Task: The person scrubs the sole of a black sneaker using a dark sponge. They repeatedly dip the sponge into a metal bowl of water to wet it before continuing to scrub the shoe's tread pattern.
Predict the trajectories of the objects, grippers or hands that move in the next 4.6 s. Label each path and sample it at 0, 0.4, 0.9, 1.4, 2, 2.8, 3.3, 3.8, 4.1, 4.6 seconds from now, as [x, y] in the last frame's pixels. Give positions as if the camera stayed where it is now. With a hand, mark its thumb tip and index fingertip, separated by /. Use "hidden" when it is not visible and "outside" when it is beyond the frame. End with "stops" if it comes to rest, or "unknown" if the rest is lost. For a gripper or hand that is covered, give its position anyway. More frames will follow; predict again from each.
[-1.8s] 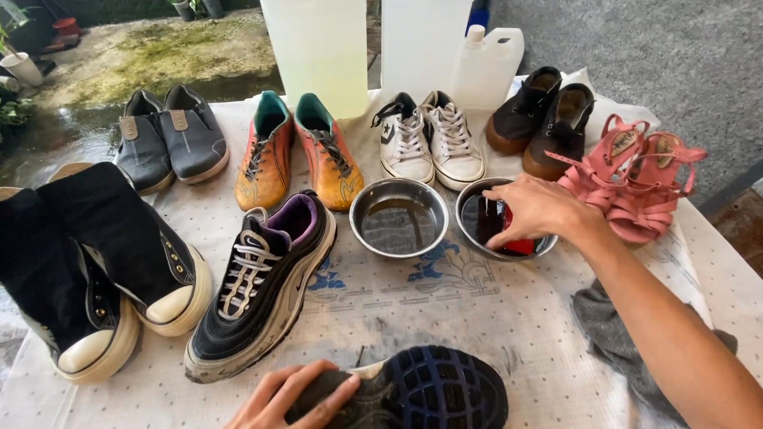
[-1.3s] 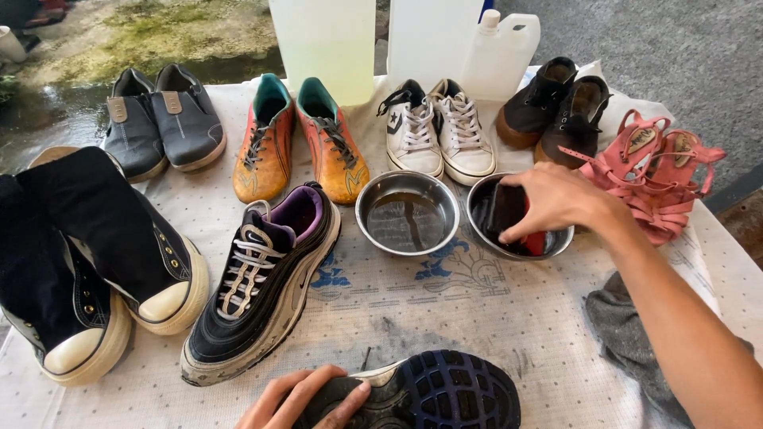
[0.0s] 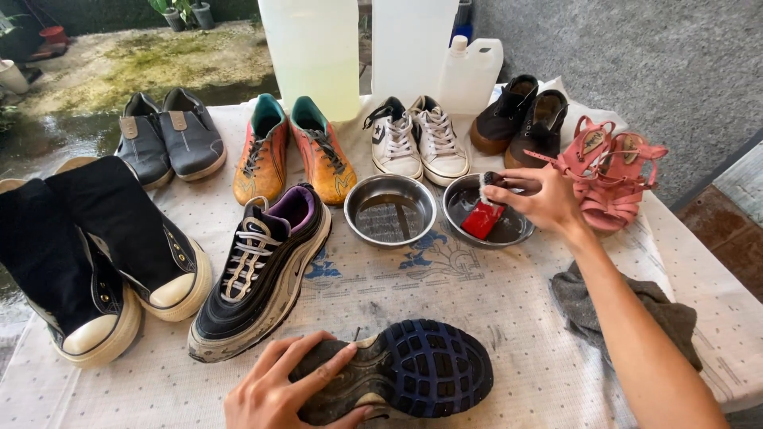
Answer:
dark rectangular scrubbing sponge: [505, 187] [510, 180] [516, 172] [546, 111] [514, 180] [509, 195] [512, 186] [497, 197] [509, 175] [503, 195]
right hand: [491, 190]/[500, 173] [491, 184]/[502, 164] [497, 174]/[508, 156] [531, 110]/[548, 93] [495, 181]/[505, 170] [491, 199]/[496, 179] [495, 187]/[505, 172] [477, 210]/[493, 178] [485, 179]/[500, 154] [481, 200]/[498, 171]

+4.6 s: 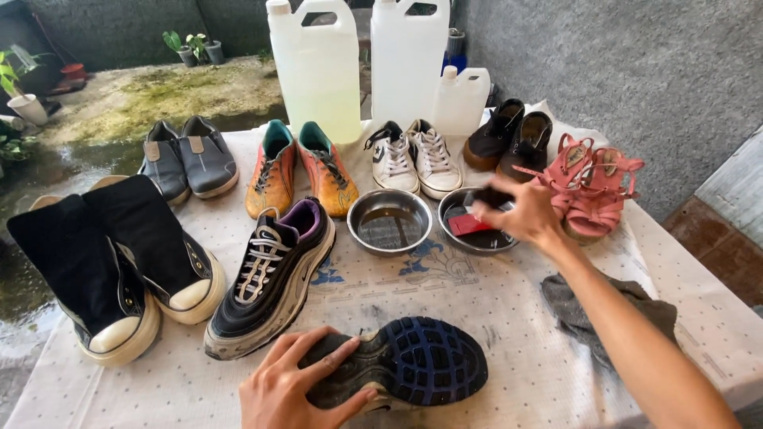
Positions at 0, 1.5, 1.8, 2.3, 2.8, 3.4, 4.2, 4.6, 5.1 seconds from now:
dark rectangular scrubbing sponge: [491, 201] [491, 207] [501, 200] [493, 201] [488, 206] [493, 189] [486, 199] [461, 287] [461, 306]
right hand: [472, 207]/[487, 181] [470, 223]/[480, 189] [479, 207]/[494, 181] [472, 210]/[493, 181] [474, 229]/[476, 184] [478, 211]/[490, 165] [468, 217]/[478, 176] [459, 324]/[448, 262] [449, 346]/[444, 294]

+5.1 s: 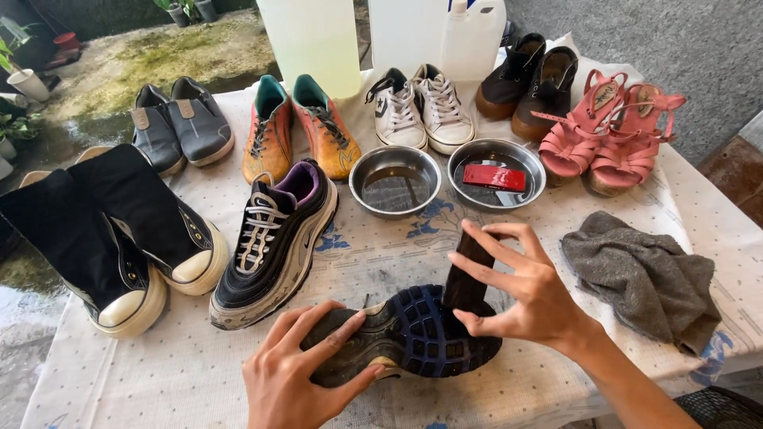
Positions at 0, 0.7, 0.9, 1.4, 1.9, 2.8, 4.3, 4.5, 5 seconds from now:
dark rectangular scrubbing sponge: [470, 269] [466, 275] [467, 271] [469, 276] [470, 275] [478, 287] [471, 285] [467, 273] [474, 284]
right hand: [458, 311]/[452, 257] [462, 318]/[444, 266] [461, 311]/[445, 259] [463, 321]/[444, 267] [462, 320]/[448, 261] [463, 327]/[460, 271] [458, 322]/[448, 267] [453, 312]/[448, 256] [451, 319]/[452, 265]

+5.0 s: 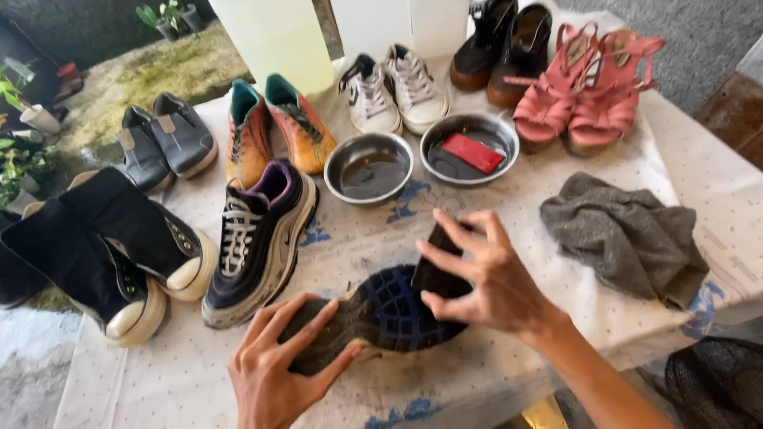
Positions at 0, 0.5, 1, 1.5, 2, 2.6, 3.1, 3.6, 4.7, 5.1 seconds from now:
dark rectangular scrubbing sponge: [442, 261] [441, 267] [447, 285] [438, 295] [443, 291] [438, 257] [443, 278] [445, 284] [438, 263] [449, 273]
right hand: [424, 297]/[419, 244] [425, 307]/[410, 254] [423, 318]/[426, 266] [409, 317]/[422, 272] [420, 320]/[428, 266] [415, 281]/[425, 235] [419, 308]/[420, 256] [426, 311]/[425, 264] [422, 289]/[418, 244] [440, 313]/[428, 261]

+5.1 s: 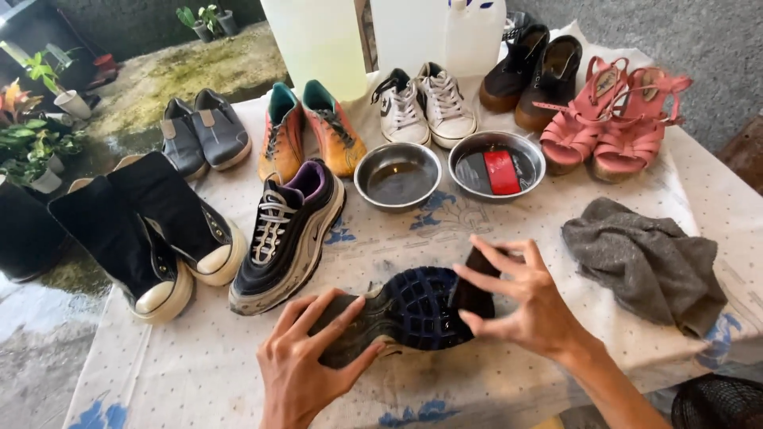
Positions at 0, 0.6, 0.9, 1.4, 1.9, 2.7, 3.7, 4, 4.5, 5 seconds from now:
dark rectangular scrubbing sponge: [476, 282] [463, 265] [466, 268] [458, 259] [460, 255] [462, 251] [485, 296] [492, 305] [468, 330] [472, 313]
right hand: [463, 321]/[456, 269] [446, 294]/[440, 252] [452, 302]/[439, 260] [449, 304]/[430, 266] [447, 293]/[435, 253] [445, 289]/[435, 246] [455, 316]/[464, 275] [466, 313]/[479, 280] [446, 359]/[452, 311] [436, 336]/[464, 288]

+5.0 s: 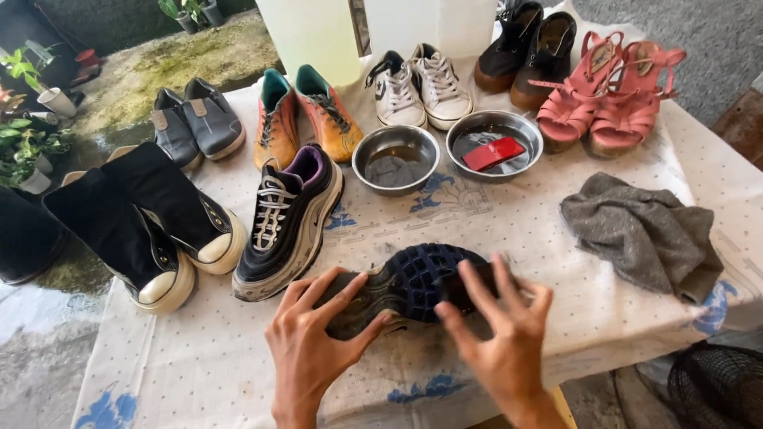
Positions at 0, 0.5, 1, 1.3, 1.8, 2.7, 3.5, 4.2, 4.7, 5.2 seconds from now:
black sneaker with blue-patterned sole: [399, 292] [399, 292] [397, 292] [399, 294] [394, 306] [393, 304] [398, 310] [400, 310] [401, 305] [397, 299]
dark rectangular scrubbing sponge: [472, 290] [473, 287] [460, 275] [442, 267] [437, 255] [440, 254] [455, 258] [459, 257] [495, 261] [472, 284]
left hand: [387, 311]/[366, 275] [388, 313]/[367, 277] [384, 311]/[364, 274] [387, 315]/[363, 278] [392, 323]/[365, 288] [390, 323]/[364, 294] [390, 330]/[365, 307] [391, 334]/[366, 311] [390, 328]/[365, 306] [386, 321]/[363, 295]
right hand: [437, 313]/[464, 265] [444, 307]/[464, 263] [448, 308]/[445, 259] [411, 282]/[430, 238] [402, 268]/[421, 229] [405, 259]/[432, 229] [423, 266]/[455, 227] [426, 262]/[458, 224] [472, 271]/[490, 249] [458, 327]/[456, 278]

